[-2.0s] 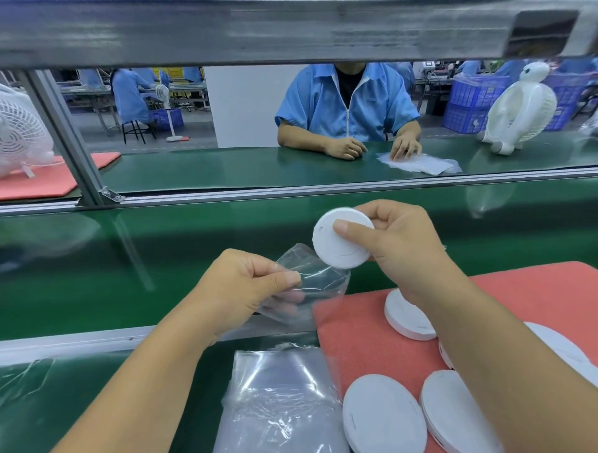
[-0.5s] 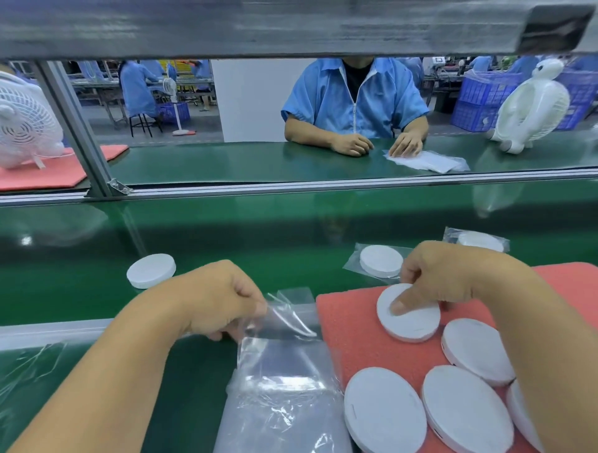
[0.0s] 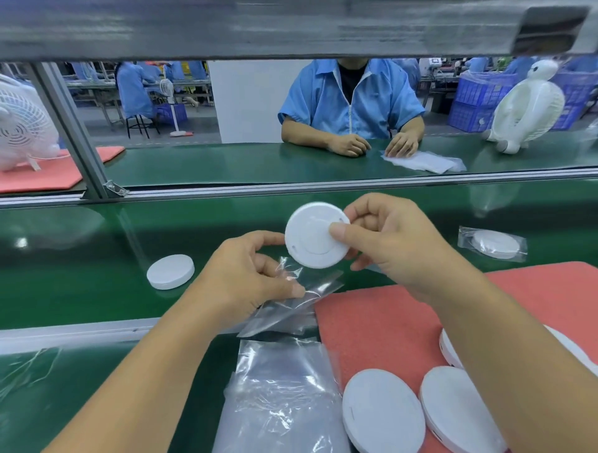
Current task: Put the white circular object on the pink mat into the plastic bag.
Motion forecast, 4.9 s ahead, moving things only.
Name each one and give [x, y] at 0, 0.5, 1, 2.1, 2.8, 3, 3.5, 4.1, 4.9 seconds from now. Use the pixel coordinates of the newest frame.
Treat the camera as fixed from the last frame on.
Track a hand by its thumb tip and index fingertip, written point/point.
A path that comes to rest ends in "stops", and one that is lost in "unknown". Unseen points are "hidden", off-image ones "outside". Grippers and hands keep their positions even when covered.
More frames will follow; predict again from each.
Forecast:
white round disc: [318, 235] [331, 235] [333, 240] [327, 242] [411, 245] [443, 247] stops
white round disc: [170, 272] [170, 272] [170, 272] [170, 272] [170, 272] [272, 263] [270, 216] [311, 227] [337, 265]
clear plastic bag: [292, 297] hidden hidden hidden [345, 257] [431, 247] stops
clear plastic bag: hidden hidden hidden hidden [274, 367] [271, 348] [263, 273] [283, 273] [339, 268]
left hand: [303, 295]/[292, 244] [295, 280]/[284, 230] [297, 270]/[283, 223] [311, 268]/[297, 235] [251, 364]/[243, 357] [252, 328]/[249, 334] [259, 253]/[262, 256] [285, 253]/[277, 228] [277, 365]/[251, 336]
right hand: [332, 227]/[340, 227] [344, 223]/[352, 225] [343, 227]/[353, 226] [336, 231]/[345, 219] [360, 239]/[384, 232] [290, 249]/[315, 258] [321, 212]/[326, 194] [322, 228]/[324, 203] [353, 257]/[368, 257]

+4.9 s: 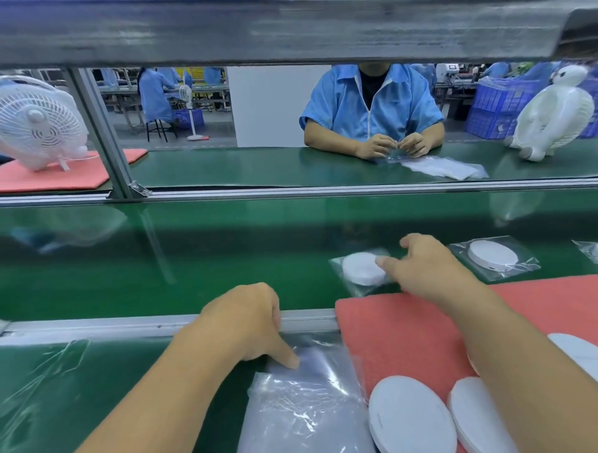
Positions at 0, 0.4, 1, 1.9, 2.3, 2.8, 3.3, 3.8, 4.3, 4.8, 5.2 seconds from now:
white round disc: [363, 268] [503, 256] stops
white round disc: [412, 417] [412, 417] [410, 397] [360, 242] [355, 248] [360, 280] outside stops
white round disc: [503, 364] [503, 364] [503, 364] [503, 364] [503, 364] [513, 370] [518, 374] [400, 297] [393, 268] [366, 316] [398, 252]
clear plastic bag: [362, 272] [501, 260] stops
clear plastic bag: [313, 366] [295, 302] [277, 280] [328, 282] [343, 290] [358, 282] outside stops
clear plastic bag: hidden hidden hidden hidden hidden hidden [319, 367] [323, 365] [315, 335] [342, 320] [345, 310]
left hand: [300, 368]/[273, 337] [268, 303]/[266, 305] [268, 266]/[268, 274] [317, 293]/[314, 251] [330, 287]/[333, 269] [327, 319]/[294, 305] [289, 363]/[278, 331] [308, 367]/[297, 346] [309, 307]/[309, 306] [327, 275]/[336, 296] [352, 303]/[331, 297]

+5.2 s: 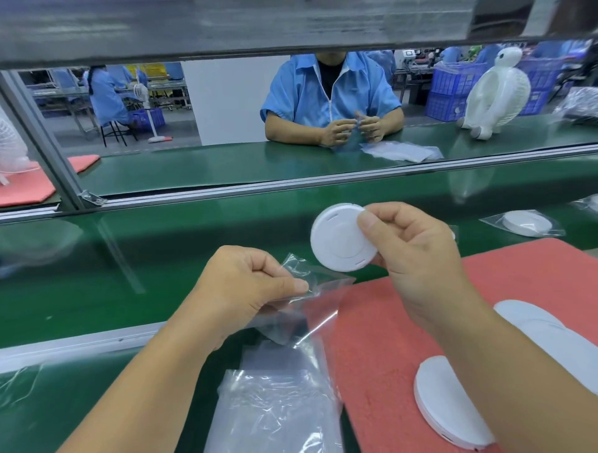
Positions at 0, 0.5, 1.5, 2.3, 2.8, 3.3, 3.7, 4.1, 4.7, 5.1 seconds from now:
white round disc: [344, 237] [339, 247] [322, 255] [286, 299] [519, 223] stops
white round disc: [453, 403] [453, 403] [453, 403] [453, 403] [453, 403] [421, 390] [312, 234] [302, 224] [296, 231] [309, 233]
clear plastic bag: [303, 299] [300, 302] [292, 306] [293, 301] [520, 225] stops
clear plastic bag: hidden hidden hidden hidden [280, 363] [264, 343] [282, 275] [274, 291] [265, 292] [271, 293]
left hand: [308, 291]/[291, 288] [308, 291]/[296, 283] [311, 269]/[308, 254] [300, 245]/[290, 252] [269, 365]/[259, 356] [253, 336]/[244, 312] [262, 268]/[263, 274] [292, 291]/[275, 278] [283, 275]/[266, 264] [274, 244]/[282, 258]
right hand: [361, 215]/[359, 217] [352, 226]/[349, 222] [337, 239]/[342, 233] [318, 274]/[321, 282] [385, 346]/[418, 315] [395, 412]/[399, 377] [319, 216]/[319, 220] [311, 205]/[313, 204] [302, 209]/[307, 208] [313, 214]/[318, 218]

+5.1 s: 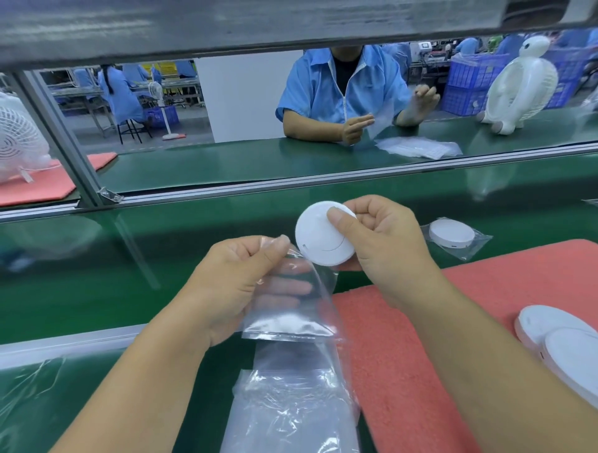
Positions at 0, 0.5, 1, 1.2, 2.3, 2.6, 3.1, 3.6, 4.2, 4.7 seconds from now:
white round disc: [327, 234] [318, 233] [313, 251] [290, 279] [335, 265] stops
white round disc: [547, 322] [547, 322] [547, 322] [547, 322] [547, 322] [496, 326] [374, 279] [313, 233] [288, 262] [271, 275]
clear plastic bag: [292, 297] [296, 299] [304, 295] [294, 284] [336, 271] stops
clear plastic bag: hidden hidden hidden hidden [284, 335] [287, 296] [283, 291] [283, 286] [279, 293] [276, 308]
left hand: [290, 244]/[298, 258] [305, 287]/[297, 252] [306, 272]/[303, 245] [288, 248]/[279, 236] [265, 344]/[254, 345] [273, 274]/[271, 284] [274, 263]/[282, 276] [283, 269]/[281, 256] [281, 253]/[287, 259] [284, 273]/[287, 273]
right hand: [330, 214]/[335, 217] [323, 209]/[326, 212] [317, 227]/[322, 221] [296, 257]/[292, 259] [489, 332]/[508, 295] [486, 350]/[459, 306] [363, 284]/[368, 268] [314, 226]/[320, 212] [290, 230]/[282, 233] [281, 265]/[272, 239]

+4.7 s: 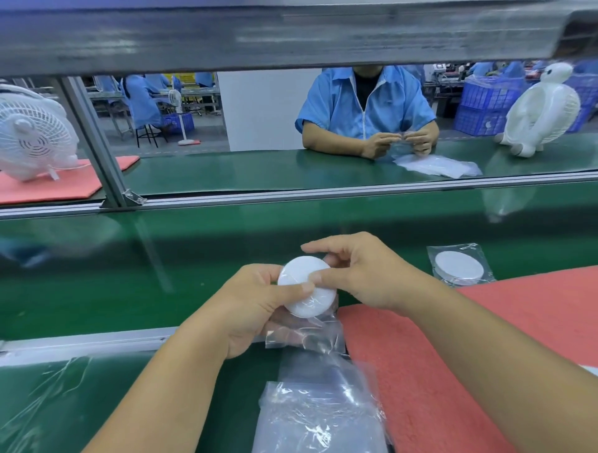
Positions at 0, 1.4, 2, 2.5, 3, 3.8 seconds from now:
white round disc: [306, 287] [335, 264] [375, 329] [409, 316] [404, 332] [363, 269]
clear plastic bag: [304, 319] [320, 318] [310, 293] [312, 283] [309, 329] [311, 314]
left hand: [315, 285]/[315, 285] [329, 285]/[324, 293] [330, 293]/[314, 279] [309, 304]/[302, 283] [316, 286]/[315, 306] [334, 311]/[323, 298]
right hand: [310, 277]/[302, 250] [335, 231]/[328, 234] [330, 287]/[340, 300] [350, 269]/[345, 256] [341, 284]/[365, 312] [359, 230]/[360, 242]

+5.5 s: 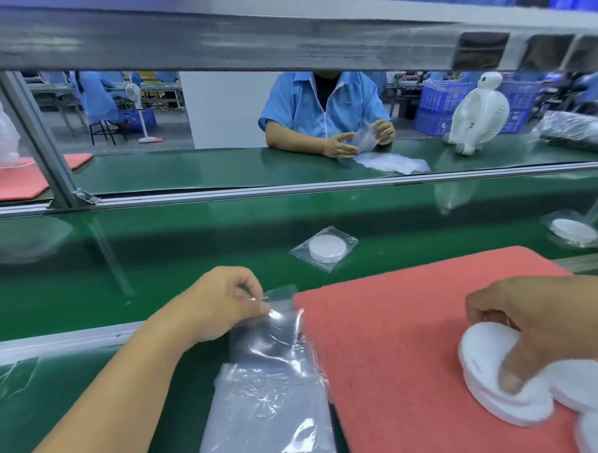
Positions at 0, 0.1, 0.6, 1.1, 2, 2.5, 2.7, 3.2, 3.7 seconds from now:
white round disc: [501, 361] [467, 341] [286, 244] [294, 237] [286, 256] [313, 251] [313, 251] hidden hidden
white round disc: [509, 401] [509, 401] [509, 401] [509, 401] [509, 401] [509, 401] [450, 351] [342, 262] [301, 232]
clear plastic bag: [268, 327] [267, 322] [266, 299] [267, 292] [284, 254] [315, 252] [315, 252] hidden hidden
clear plastic bag: hidden hidden hidden hidden hidden [276, 362] [273, 346] [279, 306] [273, 301]
left hand: [271, 309]/[259, 303] [266, 322]/[256, 299] [252, 269]/[252, 282] [272, 276]/[264, 258] [274, 285]/[254, 277] [281, 346]/[276, 340] [275, 322]/[267, 324] [260, 281]/[257, 287] [276, 287]/[267, 262]
right hand: [516, 404]/[485, 336] [466, 371]/[454, 320] [286, 236]/[292, 232] [296, 228]/[299, 220] [299, 234]/[298, 244] unknown

